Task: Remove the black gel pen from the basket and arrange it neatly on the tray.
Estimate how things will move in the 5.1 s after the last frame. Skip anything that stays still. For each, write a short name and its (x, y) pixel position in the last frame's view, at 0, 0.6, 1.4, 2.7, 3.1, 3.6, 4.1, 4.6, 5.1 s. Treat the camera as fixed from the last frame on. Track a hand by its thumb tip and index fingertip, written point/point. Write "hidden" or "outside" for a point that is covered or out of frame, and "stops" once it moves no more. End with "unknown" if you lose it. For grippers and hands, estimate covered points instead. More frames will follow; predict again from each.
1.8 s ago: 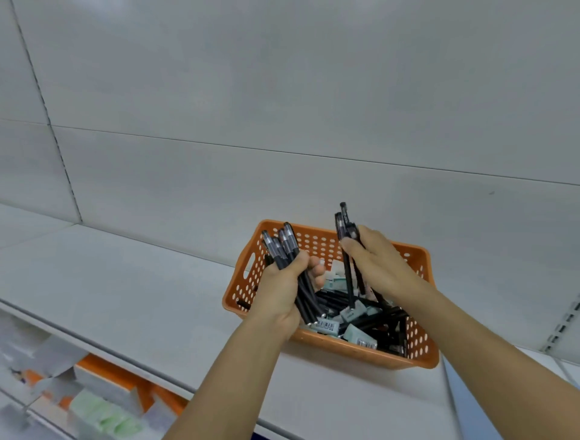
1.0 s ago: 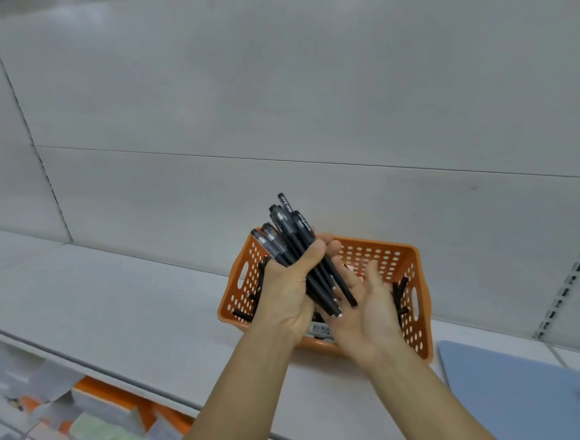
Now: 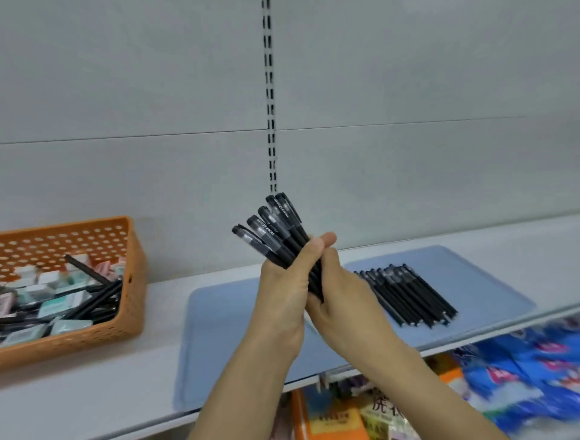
bunch of black gel pens: (285, 245) (461, 271) (470, 278) hidden hidden hidden hidden hidden hidden
left hand: (325, 241)/(333, 235) (469, 313)/(452, 285) (337, 269)/(336, 254) outside outside outside outside outside outside
right hand: (300, 278)/(307, 247) (465, 289)/(477, 289) (365, 269)/(356, 256) outside outside outside outside outside outside

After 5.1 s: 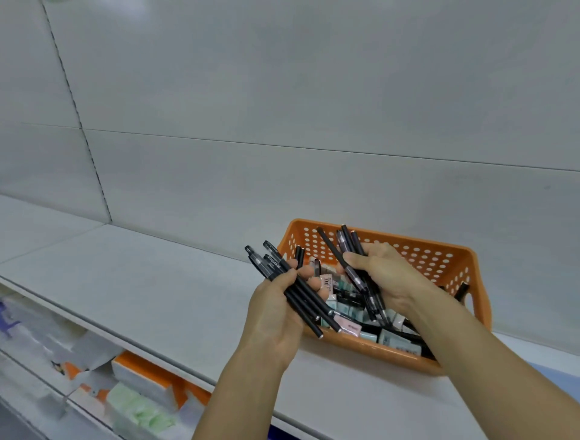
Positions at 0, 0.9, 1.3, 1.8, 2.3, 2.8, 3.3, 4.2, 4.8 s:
bunch of black gel pens: (292, 289) (350, 290) (363, 274) (364, 277) (333, 271) (340, 277) (427, 280) hidden outside
left hand: (297, 268)/(305, 260) (355, 247)/(368, 261) (378, 253)/(384, 261) (376, 255)/(379, 268) (341, 237)/(347, 246) (358, 255)/(366, 262) (434, 265)/(443, 261) unknown
right hand: (342, 255)/(336, 259) (361, 257)/(352, 250) (384, 225)/(374, 246) (397, 214)/(389, 222) (361, 277)/(361, 243) (421, 211)/(396, 225) (532, 283)/(459, 255) unknown

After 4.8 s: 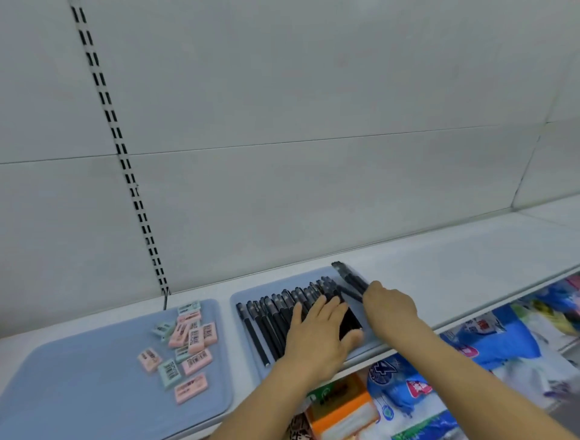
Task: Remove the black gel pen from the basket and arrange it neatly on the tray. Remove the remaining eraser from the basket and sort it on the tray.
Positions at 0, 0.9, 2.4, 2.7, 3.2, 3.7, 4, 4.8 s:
bunch of black gel pens: (358, 284) (339, 299) hidden hidden hidden hidden hidden hidden
wrapped pack of green-white erasers: hidden hidden outside outside outside (53, 378) (38, 386) (57, 361)
green-white eraser: hidden hidden outside outside (1, 297) (105, 336) (68, 347) hidden
green eraser with barcode: hidden hidden hidden outside outside (94, 377) (94, 377) (88, 391)
left hand: (366, 329)/(348, 298) (242, 318)/(247, 291) outside outside outside (42, 371)/(44, 365) (36, 395)/(59, 354) (75, 373)/(73, 320)
right hand: (379, 309)/(377, 295) (280, 300)/(277, 285) outside outside outside/(4, 310) (105, 340)/(112, 340) (86, 327)/(75, 335) (89, 391)/(87, 376)

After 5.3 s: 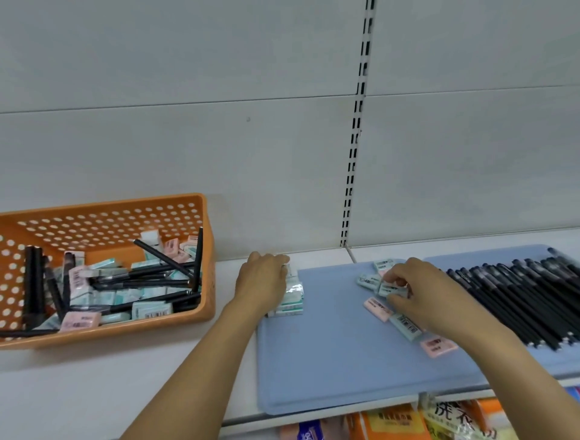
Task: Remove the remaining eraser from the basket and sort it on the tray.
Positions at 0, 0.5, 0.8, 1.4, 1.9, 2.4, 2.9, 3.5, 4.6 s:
bunch of black gel pens: hidden hidden hidden (108, 283) (119, 268) (39, 255) outside outside outside
left hand: (280, 263)/(287, 251) (289, 326)/(295, 320) (291, 328)/(298, 324) (74, 291)/(82, 274) (53, 283)/(61, 268) (24, 221)/(76, 219) outside outside outside
right hand: (386, 289)/(381, 274) (352, 285)/(345, 278) (304, 318)/(299, 314) (126, 274)/(131, 276) (123, 273)/(130, 264) (26, 251)/(42, 283) (61, 218)/(57, 245) outside/(2, 271) (30, 227)/(7, 211)

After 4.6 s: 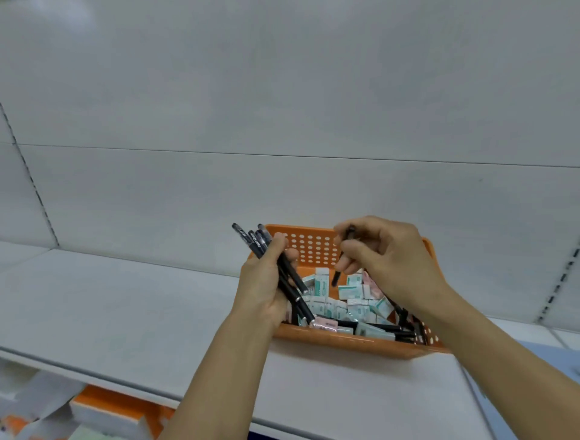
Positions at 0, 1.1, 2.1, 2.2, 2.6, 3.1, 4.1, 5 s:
bunch of black gel pens: (279, 270) (225, 307) (573, 315) outside outside outside hidden hidden
left hand: (285, 233)/(290, 241) (235, 270)/(248, 284) outside outside outside outside (572, 351)/(559, 326) (338, 324)/(339, 315)
right hand: (344, 243)/(335, 229) (273, 271)/(276, 276) outside outside outside outside outside (372, 328)/(372, 322)

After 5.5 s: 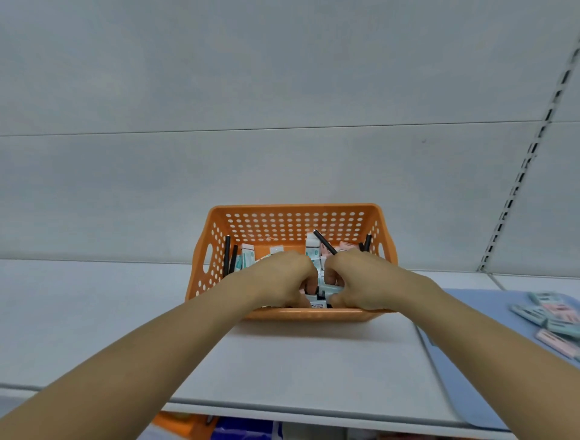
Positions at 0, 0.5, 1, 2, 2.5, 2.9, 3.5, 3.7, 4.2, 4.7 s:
pink eraser with barcode: (324, 294) (373, 291) (438, 288) outside outside (576, 348) hidden hidden hidden hidden
green eraser with barcode: (316, 303) (315, 298) (445, 252) outside outside outside hidden hidden hidden hidden
green eraser with barcode: (333, 292) (365, 259) (469, 276) outside outside outside hidden hidden hidden hidden
bunch of black gel pens: hidden (350, 299) (350, 299) (350, 299) (350, 299) (350, 299) (350, 299) (350, 299) (313, 299) (281, 243)
left hand: (311, 303)/(311, 292) (312, 302)/(312, 288) (448, 263)/(438, 251) outside outside outside/(571, 321) (442, 285)/(450, 272) (319, 262)/(322, 251) (291, 264)/(292, 256) (292, 225)/(302, 235)
right hand: (328, 296)/(331, 285) (358, 269)/(363, 260) (460, 280)/(457, 269) outside outside outside (466, 288)/(459, 295) (346, 284)/(342, 283) (326, 307)/(343, 304) (285, 263)/(292, 276)

